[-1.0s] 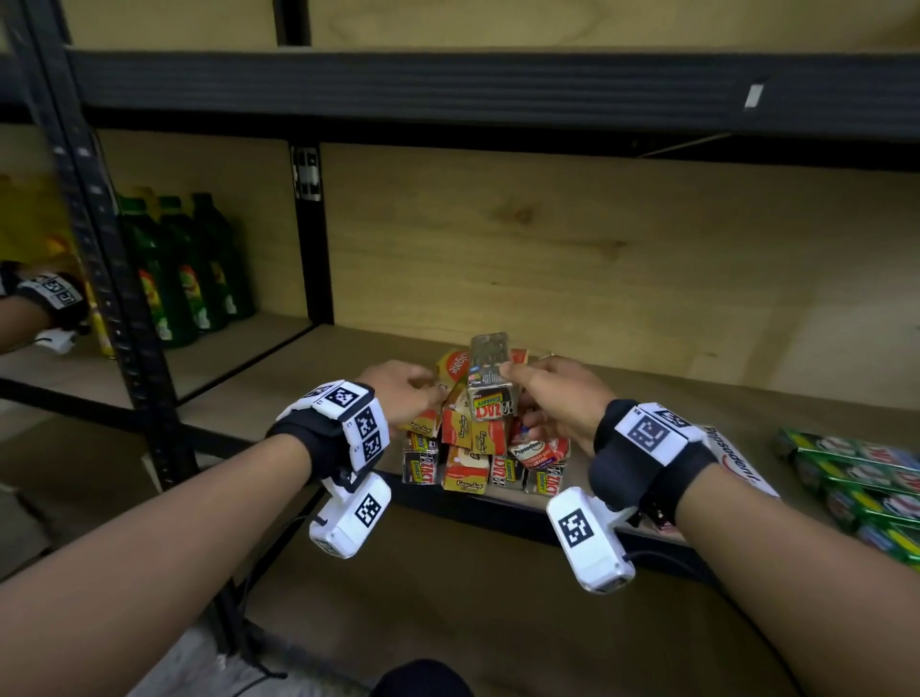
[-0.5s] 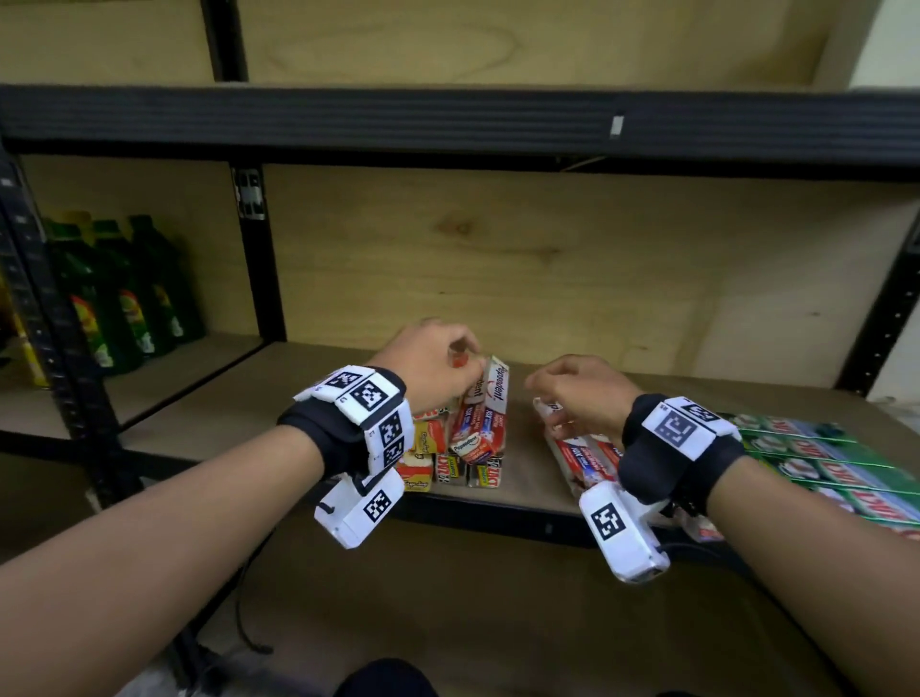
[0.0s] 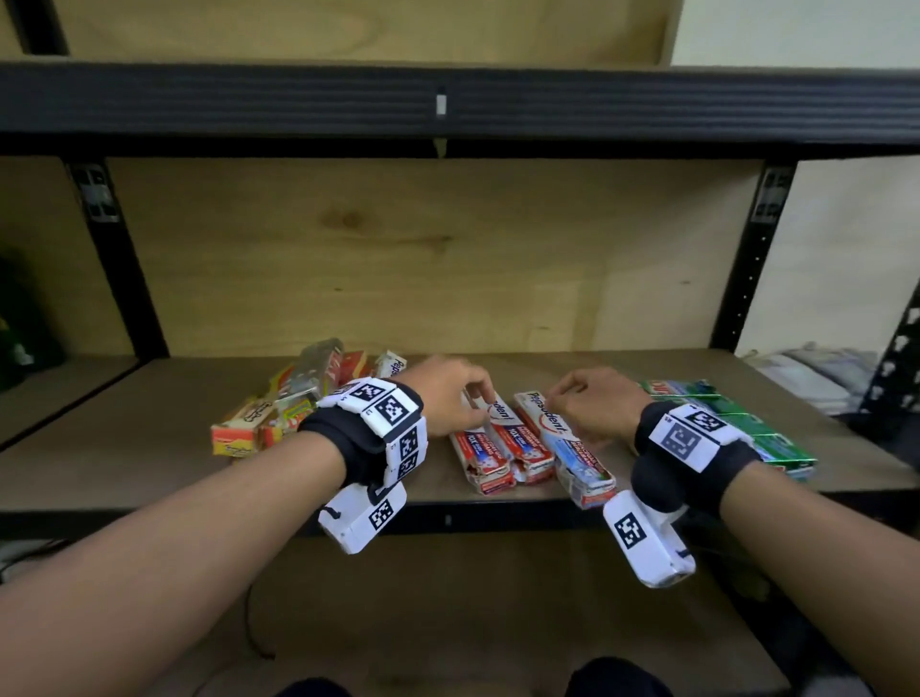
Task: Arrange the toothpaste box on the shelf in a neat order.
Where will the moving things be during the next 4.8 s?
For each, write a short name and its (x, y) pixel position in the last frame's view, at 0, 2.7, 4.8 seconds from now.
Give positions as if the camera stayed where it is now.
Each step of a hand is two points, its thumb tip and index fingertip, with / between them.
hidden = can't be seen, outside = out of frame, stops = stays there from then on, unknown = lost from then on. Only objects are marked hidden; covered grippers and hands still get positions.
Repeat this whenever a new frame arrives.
white and red Pepsodent toothpaste box: (565, 447) (550, 435) (539, 398)
white and red Pepsodent toothpaste box: (517, 438) (530, 454) (540, 415)
left hand: (494, 414)/(493, 403) (489, 433)/(497, 425) unknown
right hand: (549, 398)/(547, 403) (572, 461)/(529, 421) (600, 437)/(555, 391)

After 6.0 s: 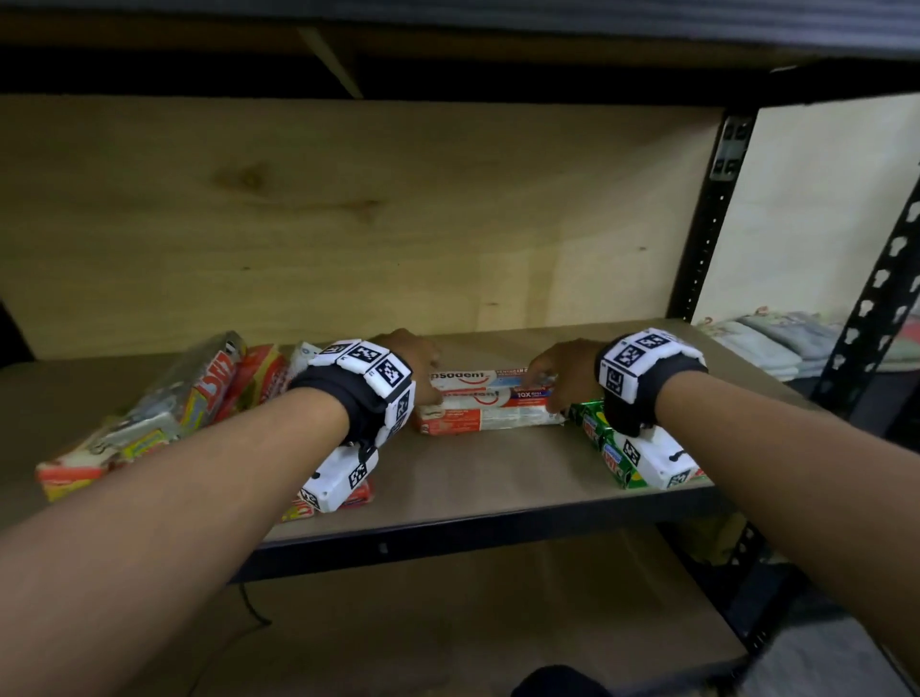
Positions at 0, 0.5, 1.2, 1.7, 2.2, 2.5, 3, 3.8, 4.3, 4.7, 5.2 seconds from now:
white and red Pepsodent toothpaste box: (489, 410) (434, 430) (484, 409) stops
white and red Pepsodent toothpaste box: (356, 492) (356, 492) (335, 466) (401, 457) (474, 443) (485, 434) (491, 432) (501, 428) stops
white and red Pepsodent toothpaste box: (300, 359) (293, 425) (295, 428) (311, 435) (308, 436) (308, 439) (334, 451) (347, 442) (447, 462) (507, 468) (511, 474)
left hand: (444, 392)/(437, 361) (300, 402)/(292, 384) (294, 412)/(299, 384) (324, 422)/(322, 410) (333, 417)/(331, 408) (328, 416)/(332, 410) (338, 409)/(334, 414) (295, 450)/(333, 411) (382, 484)/(390, 438) (466, 500)/(458, 455) (447, 391)/(438, 389)
right hand: (549, 407)/(526, 386) (417, 418)/(410, 411) (336, 466)/(314, 457) (472, 459)/(449, 458) (552, 432)/(520, 417) (565, 434)/(530, 410) (389, 445)/(406, 446) (336, 500)/(364, 453) (516, 494)/(509, 442) (590, 480)/(560, 440) (548, 392)/(532, 381)

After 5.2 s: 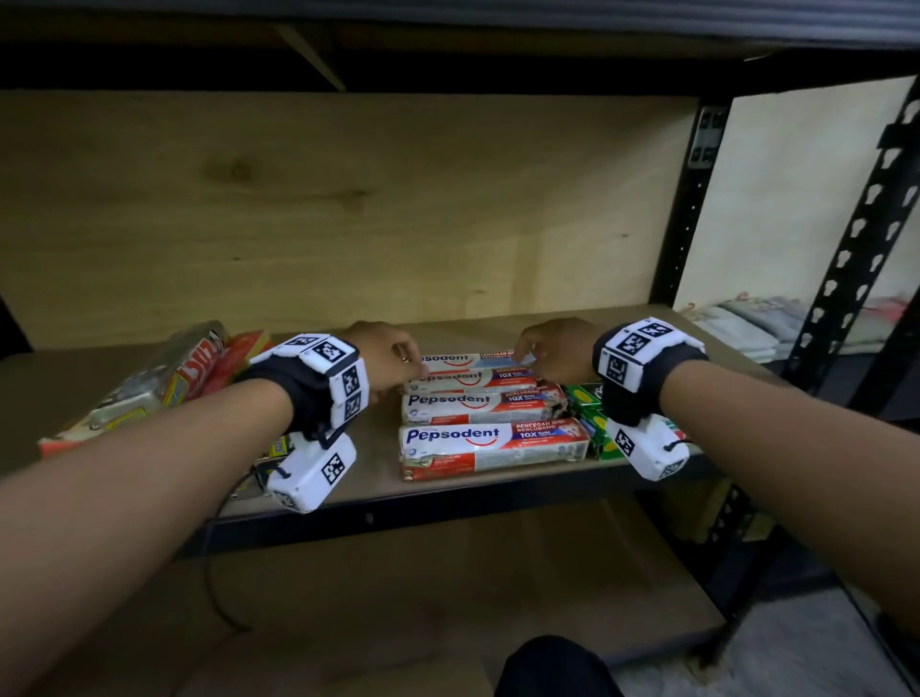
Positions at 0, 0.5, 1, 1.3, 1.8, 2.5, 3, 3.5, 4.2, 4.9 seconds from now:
white and red Pepsodent toothpaste box: (471, 381) (471, 381) (480, 377) (481, 384) (484, 385) (488, 388) (508, 384) stops
left hand: (430, 370)/(422, 369) (460, 372)/(449, 351) (457, 374)/(455, 353) (459, 382)/(458, 366) (459, 385)/(456, 366) (489, 385)/(481, 363) (536, 378)/(516, 365) (551, 357)/(545, 349) (587, 355)/(581, 348) (581, 355)/(579, 352)
right hand: (526, 371)/(512, 361) (503, 370)/(508, 346) (487, 384)/(509, 374) (494, 388)/(513, 380) (524, 405)/(515, 371) (574, 449)/(544, 416) (597, 451)/(560, 397) (622, 448)/(583, 387) (653, 440)/(595, 391) (655, 443)/(596, 395)

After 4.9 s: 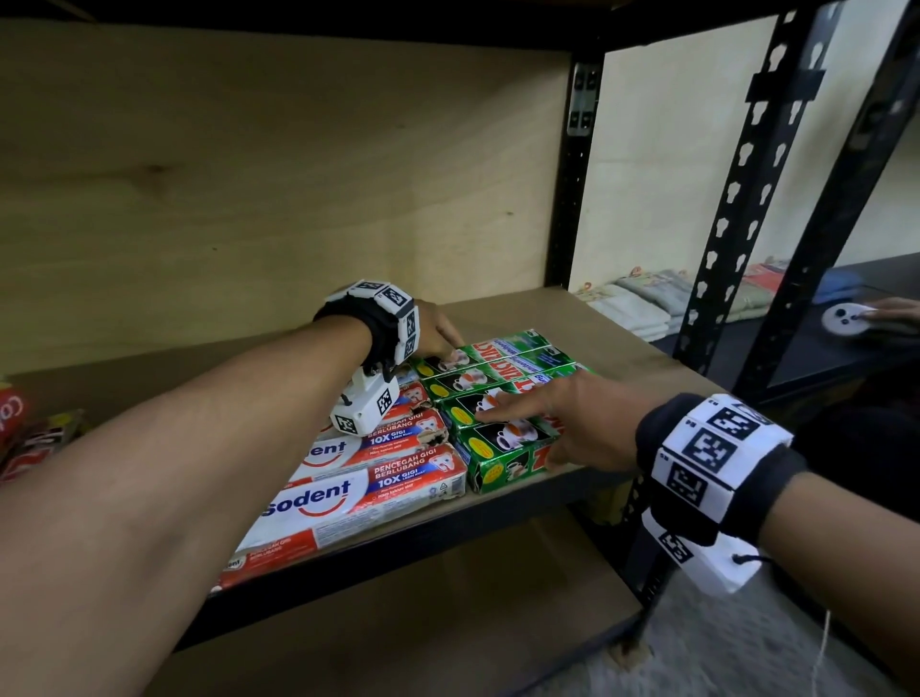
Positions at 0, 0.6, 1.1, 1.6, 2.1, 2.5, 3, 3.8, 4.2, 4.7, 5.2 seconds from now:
left hand: (463, 357)/(463, 352) (307, 355)/(314, 360) outside outside outside outside outside outside outside outside outside
right hand: (542, 461)/(472, 411) (479, 451)/(421, 415) (150, 501)/(139, 463) outside outside outside outside outside outside outside outside

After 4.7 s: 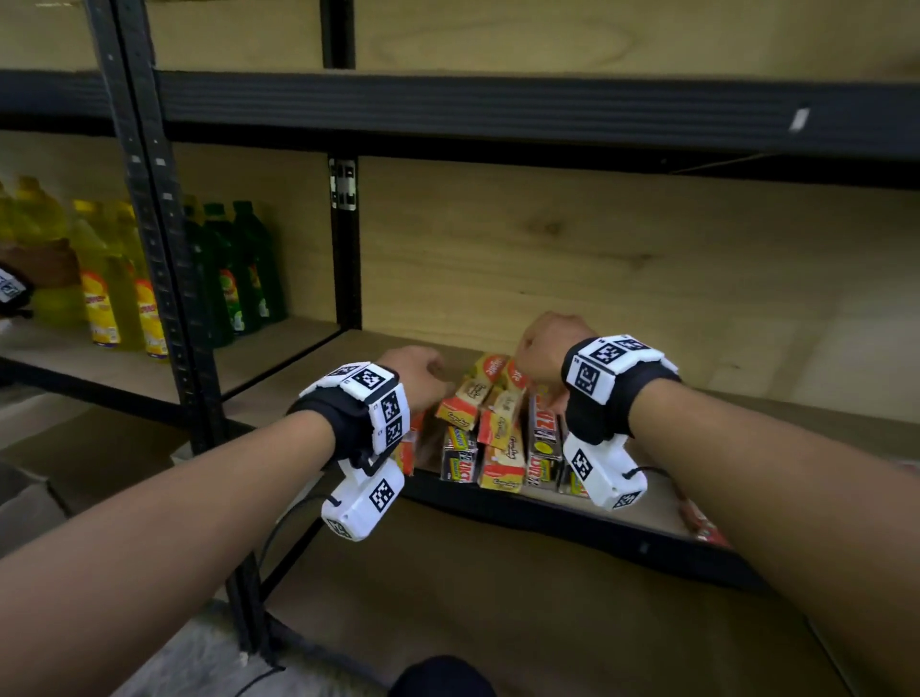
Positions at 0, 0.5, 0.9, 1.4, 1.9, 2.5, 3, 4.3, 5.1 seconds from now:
red and yellow Colgate toothpaste box: (470, 392) (484, 392) (480, 392) (478, 389) (391, 367) (380, 389) (377, 390) (385, 392) (385, 390)
red and yellow Colgate toothpaste box: (503, 405) (506, 418) (511, 422) (518, 411) (449, 401) (422, 430) (420, 437) (404, 440) (404, 440)
red and yellow Colgate toothpaste box: (503, 463) (503, 463) (503, 463) (503, 463) (503, 463) hidden hidden (496, 469) (507, 441)
left hand: (458, 385)/(447, 369) (480, 401)/(465, 367) (479, 398)/(458, 378) (476, 389)/(473, 390) (382, 373)/(393, 358) (387, 393)/(386, 372) (387, 389)/(384, 368) (397, 414)/(395, 402) (393, 412)/(391, 404)
right hand: (521, 358)/(532, 372) (507, 395)/(505, 380) (479, 398)/(492, 393) (494, 389)/(504, 380) (435, 376)/(446, 368) (410, 412)/(424, 397) (406, 419)/(432, 393) (475, 436)/(491, 425) (486, 431)/(510, 416)

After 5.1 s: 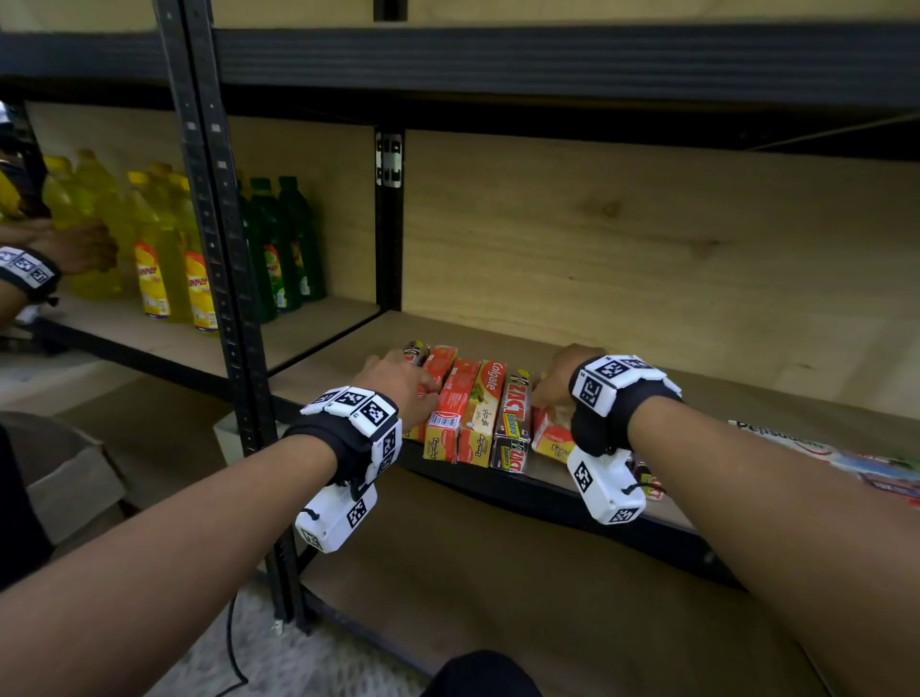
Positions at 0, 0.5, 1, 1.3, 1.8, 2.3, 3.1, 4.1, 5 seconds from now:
silver Zact toothpaste box: hidden hidden hidden (618, 440) (633, 439) (636, 444) (651, 467) (654, 453) (656, 447)
silver Zact toothpaste box: (648, 481) (648, 481) (638, 443) (632, 421) (640, 448) (650, 461) (624, 424) (622, 420) (624, 413)
red and yellow Colgate toothpaste box: (553, 433) (516, 390) (478, 391) (484, 395) (477, 357) stops
left hand: (441, 397)/(438, 388) (440, 395)/(440, 389) (432, 389)/(438, 391) (477, 354)/(475, 356) (587, 433)/(619, 420) (595, 458)/(612, 420) (597, 444)/(614, 426) (596, 415)/(600, 408) (587, 438)/(595, 409)
right hand: (534, 422)/(559, 407) (493, 366)/(521, 366) (474, 368)/(476, 373) (592, 367)/(579, 372) (639, 437)/(643, 421) (645, 452)/(639, 420) (667, 441)/(655, 409) (665, 469)/(655, 441) (701, 477)/(660, 426)

